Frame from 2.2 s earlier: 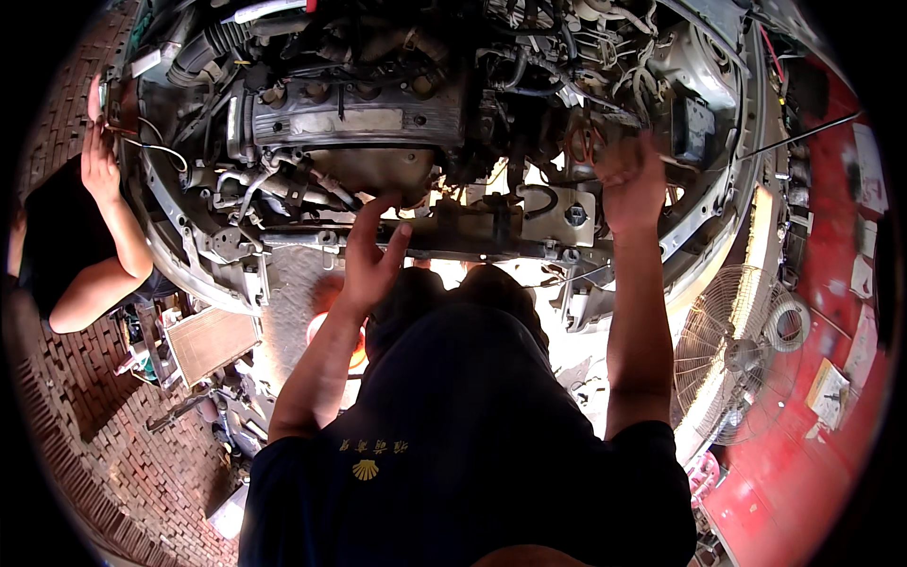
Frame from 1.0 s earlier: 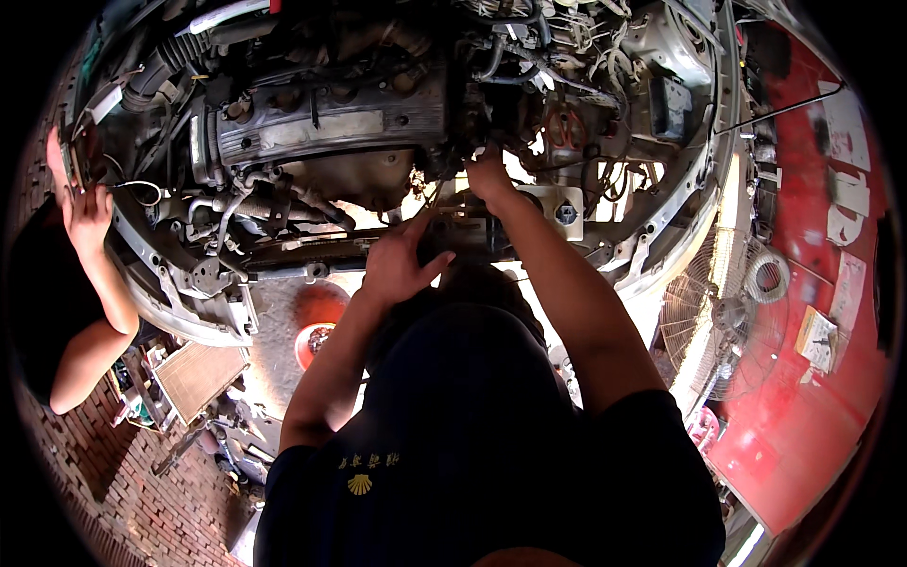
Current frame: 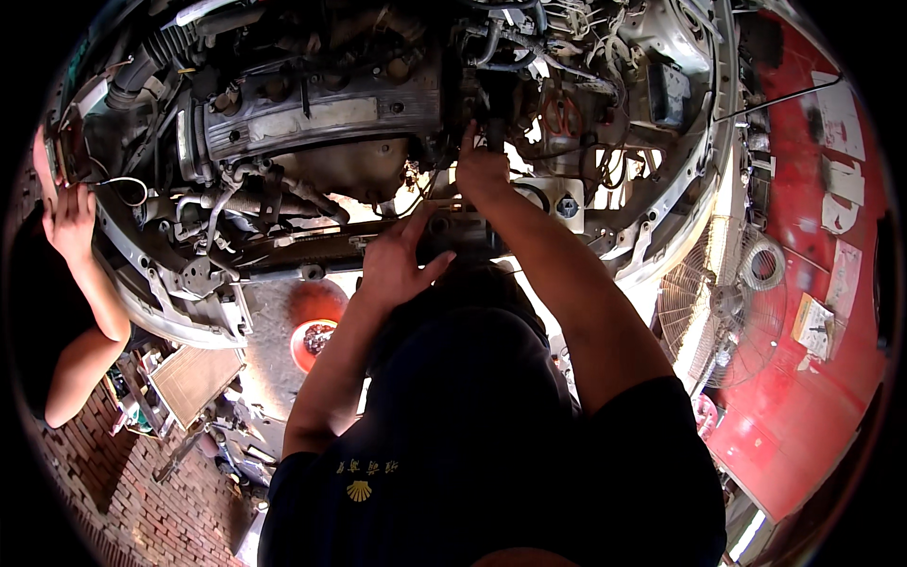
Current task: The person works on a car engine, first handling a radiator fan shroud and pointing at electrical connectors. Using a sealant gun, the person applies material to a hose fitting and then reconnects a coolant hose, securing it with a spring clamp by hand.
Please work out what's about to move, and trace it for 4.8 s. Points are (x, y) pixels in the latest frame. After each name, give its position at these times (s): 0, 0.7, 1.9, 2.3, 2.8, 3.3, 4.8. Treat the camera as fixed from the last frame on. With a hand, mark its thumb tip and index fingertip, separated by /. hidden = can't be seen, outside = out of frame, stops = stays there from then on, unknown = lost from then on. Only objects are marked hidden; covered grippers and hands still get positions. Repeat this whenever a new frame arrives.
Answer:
right hand: (465, 168)/(478, 124) (464, 175)/(470, 134) (435, 199)/(437, 167) (459, 168)/(477, 130) (457, 149)/(486, 125) (467, 171)/(484, 121) (455, 159)/(476, 147)

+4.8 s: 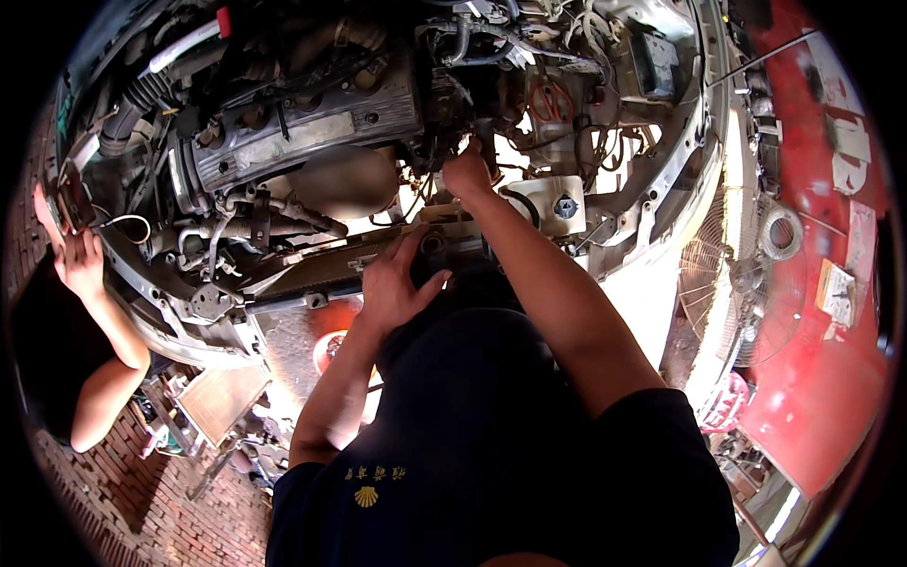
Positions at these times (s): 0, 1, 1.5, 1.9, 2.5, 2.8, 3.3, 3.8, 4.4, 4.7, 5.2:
right hand: (446, 159)/(467, 144) (451, 151)/(471, 117) (439, 170)/(460, 123) (447, 156)/(471, 119) (444, 145)/(445, 134) (450, 175)/(463, 130) (441, 171)/(463, 122) (437, 147)/(456, 123) (446, 150)/(447, 138) (443, 143)/(442, 134) (449, 152)/(465, 128)

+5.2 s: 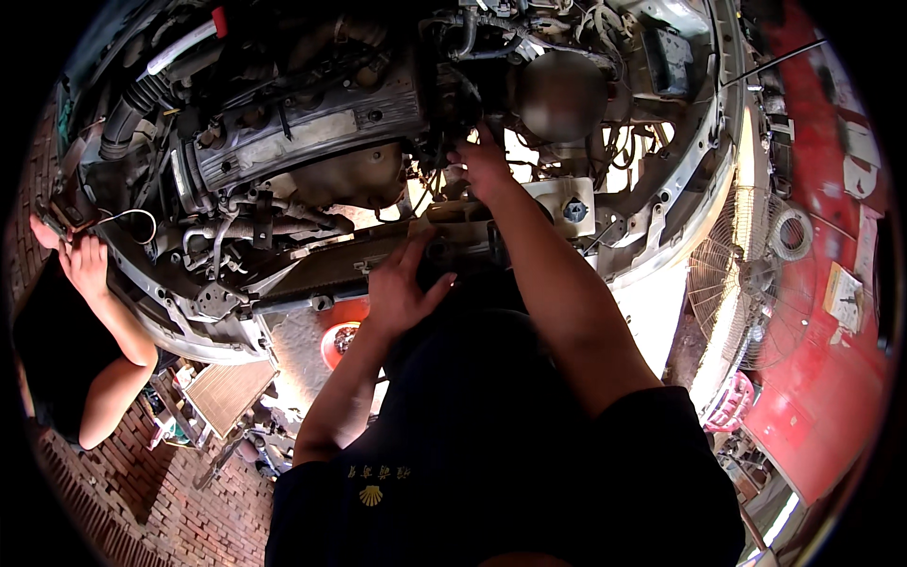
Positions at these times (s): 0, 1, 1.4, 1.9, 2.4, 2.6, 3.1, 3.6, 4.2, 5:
right hand: (456, 147)/(473, 123) (472, 162)/(454, 119) (463, 144)/(468, 137) (450, 141)/(449, 133) (455, 139)/(460, 128) (457, 141)/(464, 128) (444, 158)/(460, 124) (466, 152)/(466, 130) (431, 195)/(450, 141) (465, 180)/(429, 145)

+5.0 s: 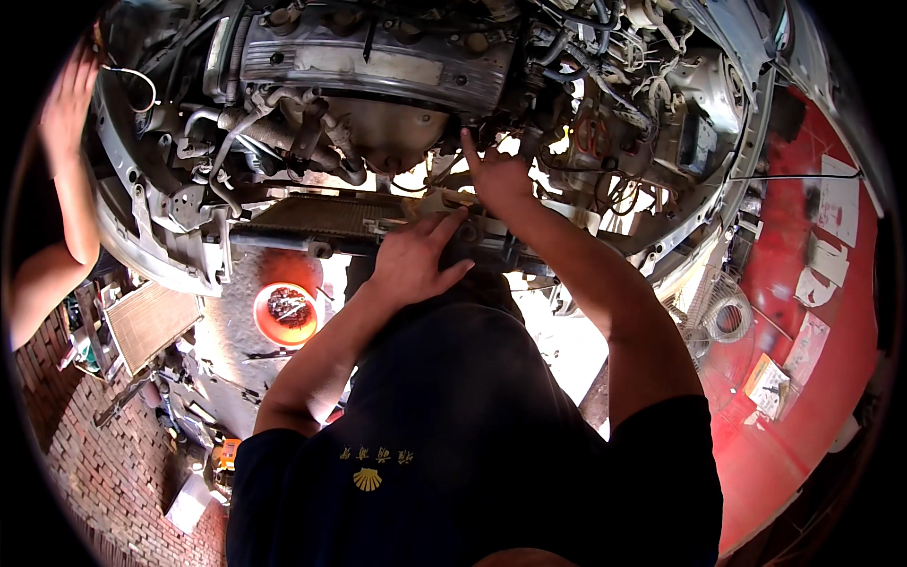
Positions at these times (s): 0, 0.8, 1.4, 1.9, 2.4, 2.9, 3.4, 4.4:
right hand: (484, 176)/(467, 131) (470, 178)/(490, 135) (466, 186)/(483, 137) (483, 190)/(475, 142) (473, 188)/(462, 143) (476, 163)/(484, 140) (478, 176)/(470, 132) (470, 167)/(482, 136)

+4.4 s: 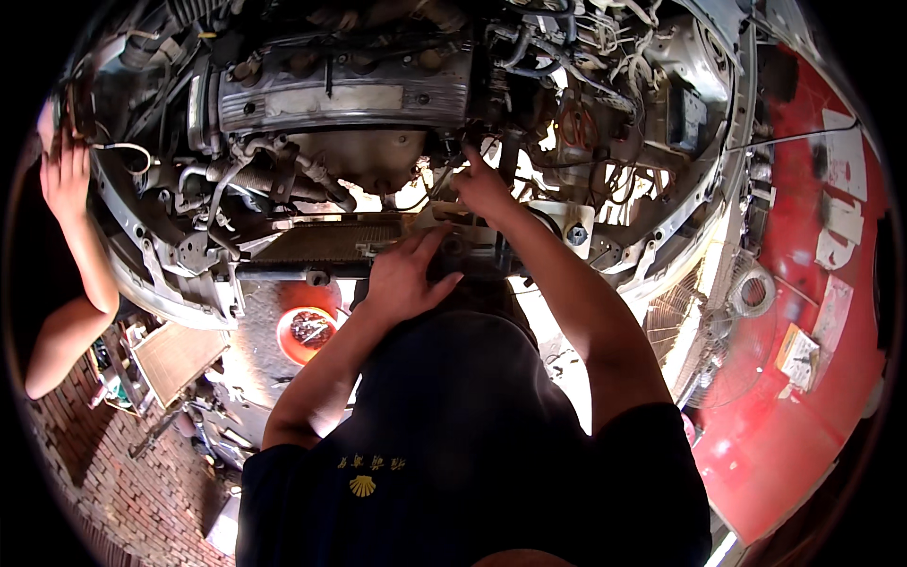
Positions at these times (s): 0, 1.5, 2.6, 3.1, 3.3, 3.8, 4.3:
right hand: (455, 178)/(464, 145) (459, 149)/(450, 156) (462, 185)/(439, 150) (463, 170)/(442, 141) (461, 192)/(444, 155) (455, 198)/(445, 150) (470, 186)/(450, 144)

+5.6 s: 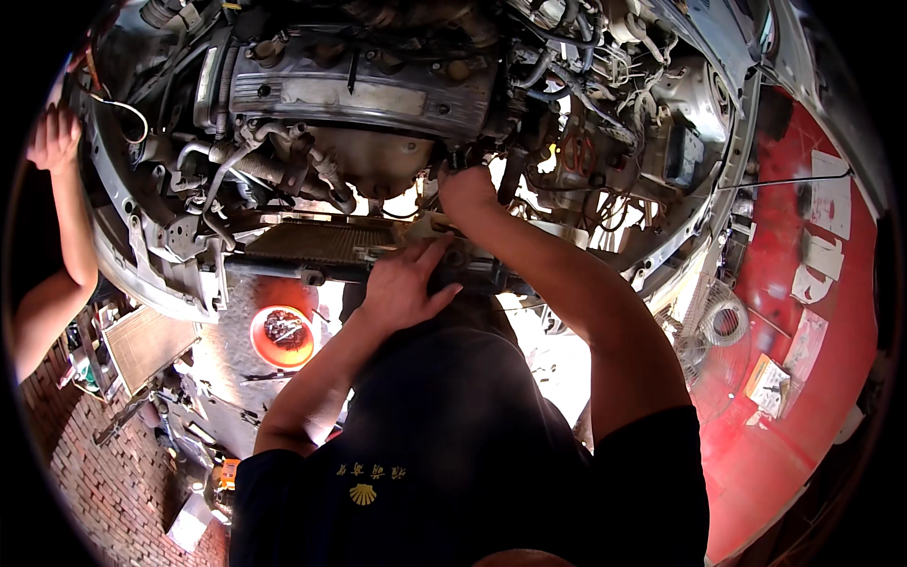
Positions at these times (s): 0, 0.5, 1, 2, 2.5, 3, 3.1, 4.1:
right hand: (455, 190)/(443, 163) (455, 201)/(465, 163) (448, 181)/(456, 176) (454, 183)/(463, 159) (453, 187)/(454, 188) (454, 192)/(446, 168) (466, 211)/(461, 199) (460, 164)/(456, 157)

